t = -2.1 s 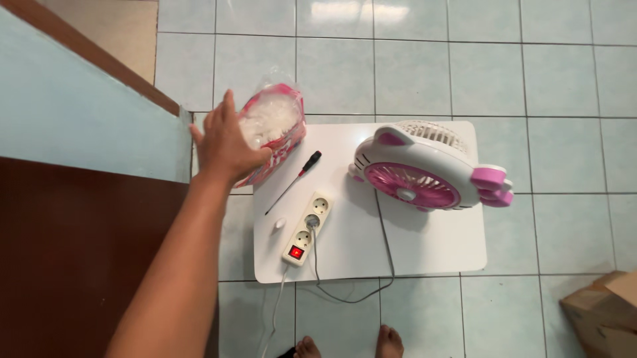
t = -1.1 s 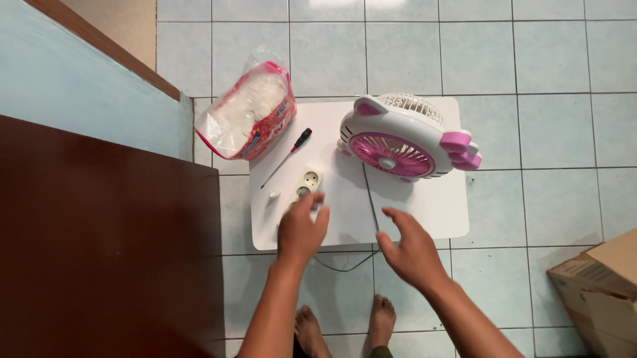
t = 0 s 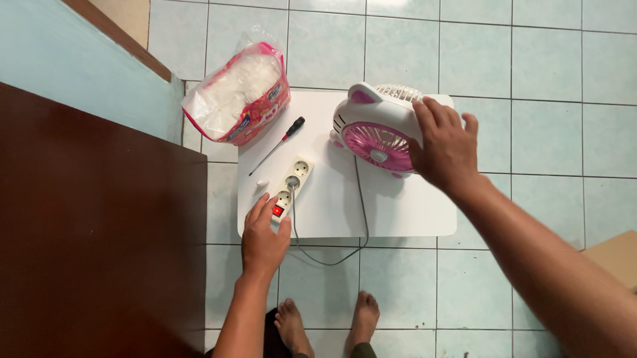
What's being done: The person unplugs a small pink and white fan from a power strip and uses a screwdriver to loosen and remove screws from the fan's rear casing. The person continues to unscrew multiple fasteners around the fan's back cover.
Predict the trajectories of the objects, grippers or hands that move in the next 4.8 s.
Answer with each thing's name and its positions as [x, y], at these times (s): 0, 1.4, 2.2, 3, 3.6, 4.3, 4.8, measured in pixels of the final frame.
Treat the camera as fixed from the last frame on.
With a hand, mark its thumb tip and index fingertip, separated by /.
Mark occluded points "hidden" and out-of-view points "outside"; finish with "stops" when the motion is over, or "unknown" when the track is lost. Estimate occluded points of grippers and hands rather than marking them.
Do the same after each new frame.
pink and white desk fan: [390, 131] [383, 125] [366, 128] stops
left hand: [286, 219]/[275, 198] [303, 224]/[293, 208] [272, 208]/[253, 193] [269, 197]/[261, 193] [263, 197]/[259, 193] [276, 193]/[270, 178] [299, 202]/[279, 177]
right hand: [411, 143]/[418, 105] [394, 128]/[414, 90] [341, 175]/[336, 147] [344, 202]/[332, 170] [336, 192]/[322, 159] [336, 193]/[323, 159] [317, 192]/[319, 181]

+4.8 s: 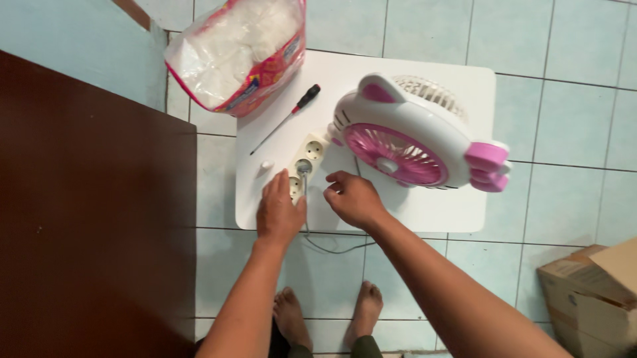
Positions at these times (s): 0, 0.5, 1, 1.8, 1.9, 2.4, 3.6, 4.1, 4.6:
pink and white desk fan: [408, 134] [408, 134] [408, 134] [408, 134] [425, 137] [403, 138] [461, 146] [439, 151] [409, 162]
grey fan plug with cord: [304, 168] [308, 171] [330, 177] [434, 195] [435, 198] [449, 222] stops
left hand: [304, 200]/[284, 169] [309, 206]/[291, 176] [308, 207]/[290, 176] [402, 159]/[432, 107] [411, 167]/[443, 112] [427, 155]/[451, 124] [417, 216]/[412, 178] [421, 168]/[403, 148] [394, 160]/[383, 158]
right hand: [329, 192]/[330, 179] [311, 178]/[316, 190] [336, 190]/[341, 198] [434, 206]/[434, 196] [430, 203]/[430, 194] [447, 191]/[473, 163] [521, 189]/[530, 182] [464, 208]/[494, 214] [400, 237]/[423, 230]

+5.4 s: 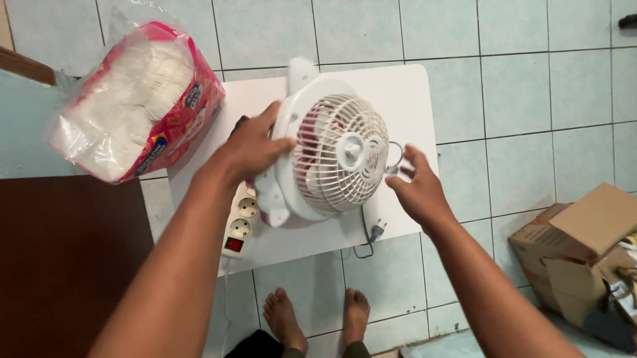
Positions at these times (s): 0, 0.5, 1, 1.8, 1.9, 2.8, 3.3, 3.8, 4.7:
pink and white desk fan: [323, 149] [360, 132] [335, 130] [366, 168] [354, 161] [354, 161] [354, 161] [354, 161] [337, 134]
grey fan plug with cord: [377, 231] [377, 231] [330, 301] [305, 302] stops
screwdriver with black and red handle: [241, 121] [241, 121] [241, 121] [241, 121] [241, 121] [222, 149] [181, 182] [336, 214] [423, 193]
left hand: [295, 143]/[289, 103] [346, 97]/[366, 63] [325, 110]/[360, 70] [365, 186]/[401, 144] [351, 185]/[375, 155] [218, 164]/[215, 151] [181, 187]/[186, 184] [313, 213]/[338, 188] [365, 129]/[365, 100]
right hand: [387, 178]/[406, 146] [363, 207]/[366, 188] [380, 264]/[381, 285] [333, 230]/[339, 217] [311, 233]/[312, 220] [261, 223]/[262, 188] [237, 208]/[221, 169] [349, 226]/[344, 212] [411, 224]/[411, 216]

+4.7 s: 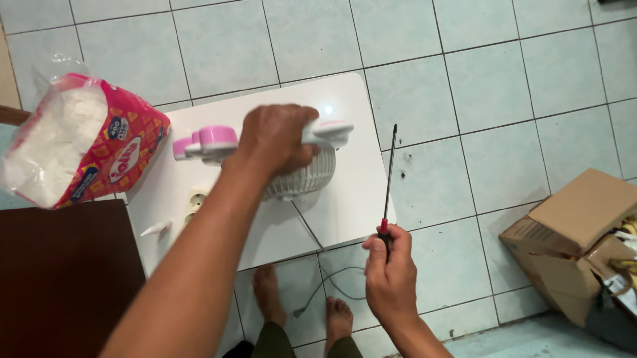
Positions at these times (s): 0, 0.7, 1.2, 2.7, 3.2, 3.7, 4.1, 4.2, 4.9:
screwdriver with black and red handle: [386, 207] [372, 199] [367, 170] [375, 154] [378, 154] [377, 152] [374, 148] [376, 157] [379, 159]
left hand: [315, 150]/[313, 122] [319, 124]/[321, 102] [320, 117]/[336, 91] [323, 118]/[340, 91] [324, 119]/[340, 95] [322, 120]/[340, 96] [322, 120]/[339, 97] [324, 120]/[340, 96] [328, 118]/[340, 95]
right hand: [375, 241]/[378, 231] [374, 230]/[378, 228] [372, 199]/[373, 197] [379, 174]/[376, 166] [387, 168]/[374, 163] [386, 179]/[374, 163] [379, 180]/[377, 150] [387, 178]/[381, 175] [394, 177]/[386, 206]

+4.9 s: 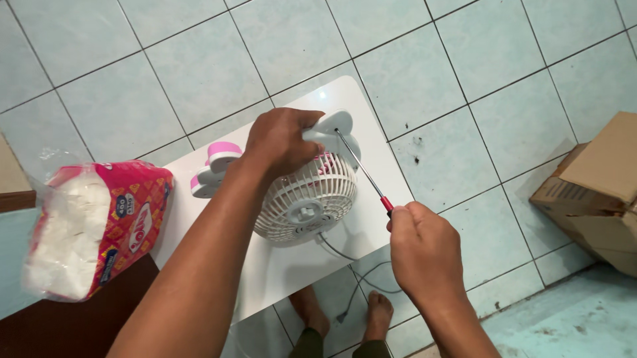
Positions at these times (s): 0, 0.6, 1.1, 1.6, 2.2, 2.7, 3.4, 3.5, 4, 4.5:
pink and white desk fan: [304, 191] [303, 189] [301, 190] [301, 190] [293, 172] [292, 172] stops
screwdriver with black and red handle: [379, 194] [378, 194] [381, 190] [375, 190] [372, 180] [366, 184] stops
left hand: [319, 151]/[326, 121] [316, 151]/[323, 122] [315, 152]/[323, 123] [313, 149]/[322, 120] [305, 134]/[312, 100] [303, 134]/[312, 101] [298, 134]/[312, 99] stops
right hand: [399, 207]/[397, 236] [392, 212]/[400, 242] [400, 203]/[403, 232] [387, 209]/[395, 233] [386, 201]/[388, 216] [373, 201]/[383, 219] [380, 190]/[376, 219] [376, 200]/[378, 217] [374, 204]/[372, 216] [373, 203]/[374, 212]

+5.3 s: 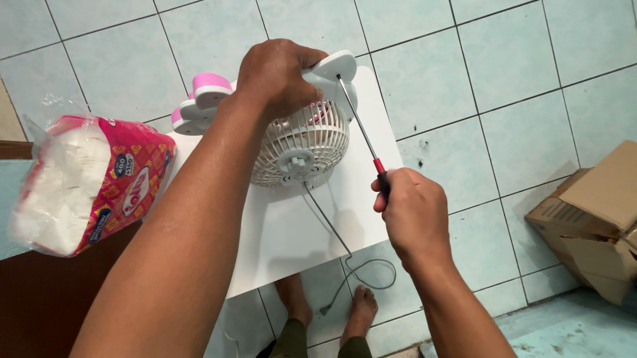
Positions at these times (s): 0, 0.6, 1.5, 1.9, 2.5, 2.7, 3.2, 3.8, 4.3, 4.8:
screwdriver with black and red handle: [374, 155] [373, 158] [369, 161] [369, 159] [367, 159] [369, 159] [369, 160] [365, 160] stops
right hand: [389, 170]/[375, 192] [375, 176]/[379, 187] [373, 181]/[370, 182] [365, 179]/[372, 175] [364, 179]/[374, 181] [381, 176]/[369, 178] [376, 180]/[370, 181] [366, 178]/[361, 171] [364, 181]/[363, 171] [363, 183]/[362, 173]

